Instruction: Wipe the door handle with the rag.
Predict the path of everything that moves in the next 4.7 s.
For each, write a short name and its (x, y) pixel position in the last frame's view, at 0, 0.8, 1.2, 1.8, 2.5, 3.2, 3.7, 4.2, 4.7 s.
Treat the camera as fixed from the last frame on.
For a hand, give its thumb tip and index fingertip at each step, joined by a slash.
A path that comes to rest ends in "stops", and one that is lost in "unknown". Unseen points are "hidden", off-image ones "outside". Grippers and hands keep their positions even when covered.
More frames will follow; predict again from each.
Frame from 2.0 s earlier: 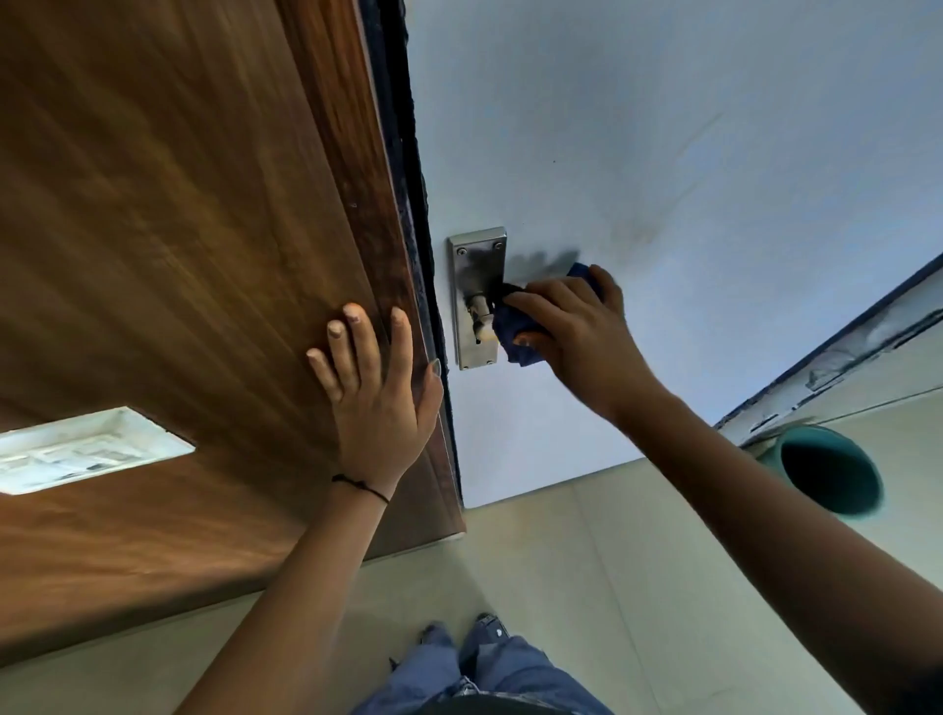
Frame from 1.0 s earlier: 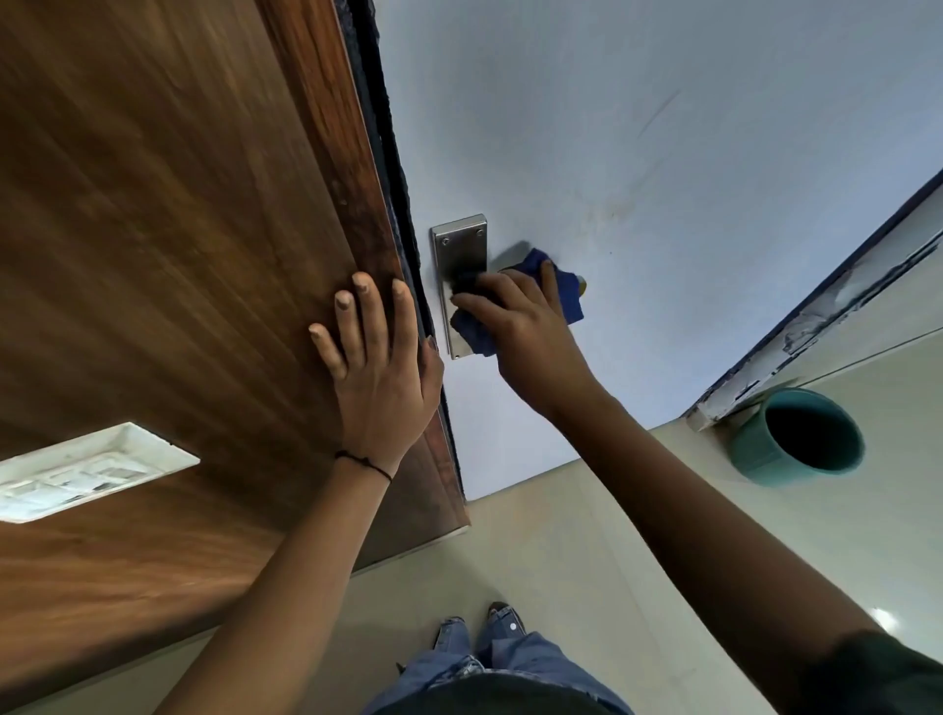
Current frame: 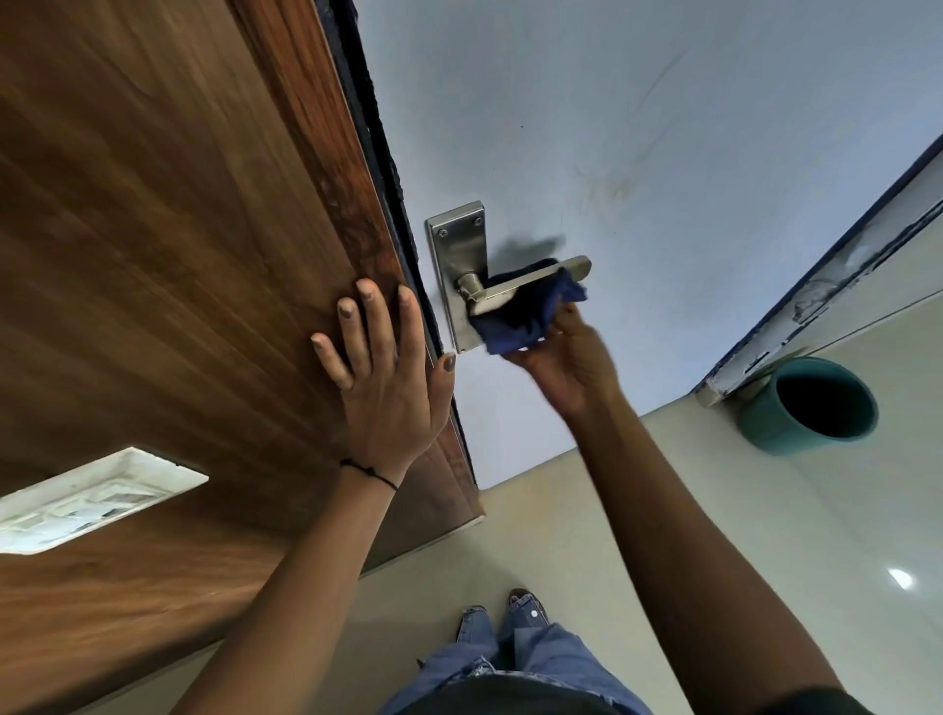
dark blue rag: (526, 310) (502, 315) (579, 284) (475, 298) (521, 283) (561, 293) (481, 336) (490, 374) (862, 404)
left hand: (445, 346)/(399, 284) (457, 358)/(404, 289) (458, 357)/(402, 290) (420, 351)/(401, 289) (424, 353)/(399, 290) (423, 353)/(400, 288) (424, 360)/(401, 293) (429, 357)/(395, 290) (857, 420)/(846, 415)
right hand: (535, 292)/(543, 275) (505, 312)/(485, 299) (569, 283)/(573, 281) (474, 330)/(459, 288) (524, 286)/(521, 251) (580, 272)/(558, 270) (493, 316)/(483, 308) (481, 355)/(494, 340) (882, 388)/(855, 393)

